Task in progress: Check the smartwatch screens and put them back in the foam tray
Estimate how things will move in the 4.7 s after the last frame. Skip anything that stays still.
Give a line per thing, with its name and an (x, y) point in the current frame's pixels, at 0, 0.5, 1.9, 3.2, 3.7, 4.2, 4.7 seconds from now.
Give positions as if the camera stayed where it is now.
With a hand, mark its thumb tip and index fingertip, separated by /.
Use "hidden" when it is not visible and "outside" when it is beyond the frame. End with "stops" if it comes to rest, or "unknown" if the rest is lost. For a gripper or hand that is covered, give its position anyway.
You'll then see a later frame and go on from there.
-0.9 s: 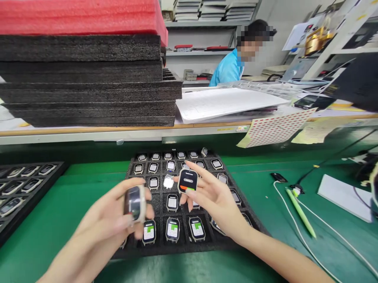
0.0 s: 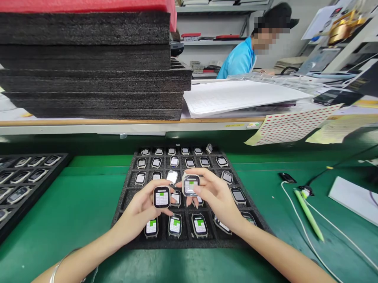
silver square smartwatch: (162, 197) (155, 195) (142, 194) (127, 200) (134, 205) stops
silver square smartwatch: (191, 186) (188, 187) (181, 192) (152, 205) stops
silver square smartwatch: (175, 199) (175, 199) (175, 199) (175, 199) (174, 201) (174, 203) (176, 184)
silver square smartwatch: (198, 200) (198, 200) (198, 200) (198, 200) (197, 201) (196, 202) (190, 186)
left hand: (165, 205)/(172, 183) (165, 192)/(171, 182) (160, 199)/(159, 176) (141, 202)/(149, 184) unknown
right hand: (191, 186)/(187, 172) (190, 193)/(184, 172) (181, 200)/(177, 177) unknown

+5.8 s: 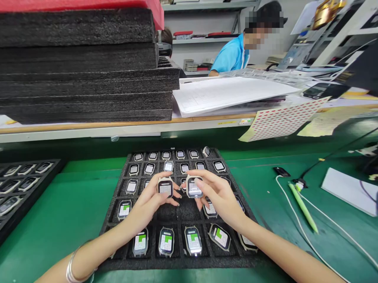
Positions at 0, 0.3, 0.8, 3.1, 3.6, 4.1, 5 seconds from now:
silver square smartwatch: (165, 188) (164, 192) (162, 196) hidden hidden (107, 202) (158, 185)
silver square smartwatch: (194, 186) (194, 190) (193, 190) hidden hidden (199, 173) (190, 184)

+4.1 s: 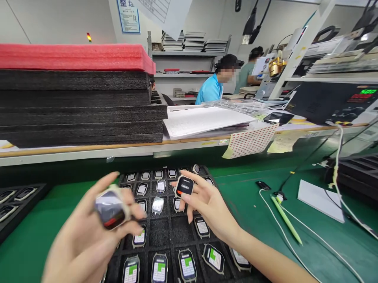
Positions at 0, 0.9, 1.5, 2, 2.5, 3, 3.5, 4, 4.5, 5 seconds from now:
silver square smartwatch: (111, 209) (151, 202) (148, 203) (142, 199) (147, 202) (154, 218) (157, 234) stops
silver square smartwatch: (185, 187) (180, 199) (182, 201) (178, 203) (179, 203) (179, 215) (180, 230) stops
silver square smartwatch: (201, 227) (201, 227) (201, 227) (201, 227) (201, 227) (201, 227) (201, 227) (206, 237) (207, 240) (182, 200)
silver square smartwatch: (226, 221) (226, 221) (226, 221) (226, 221) (226, 221) (226, 221) (224, 225) (222, 229) (221, 225) (198, 189)
left hand: (119, 221)/(113, 182) (154, 198)/(157, 183) (157, 206)/(156, 183) (150, 193)/(151, 184) (156, 206)/(153, 183) (161, 227)/(161, 202) (165, 246)/(168, 222) (204, 240)/(206, 228) (200, 241)/(208, 230) (186, 209)/(182, 192)
right hand: (183, 192)/(181, 169) (178, 206)/(171, 182) (181, 196)/(172, 184) (177, 212)/(170, 184) (176, 215)/(171, 183) (179, 230)/(170, 199) (197, 230)/(185, 214) (232, 242)/(230, 225) (234, 250)/(224, 225) (207, 209)/(202, 181)

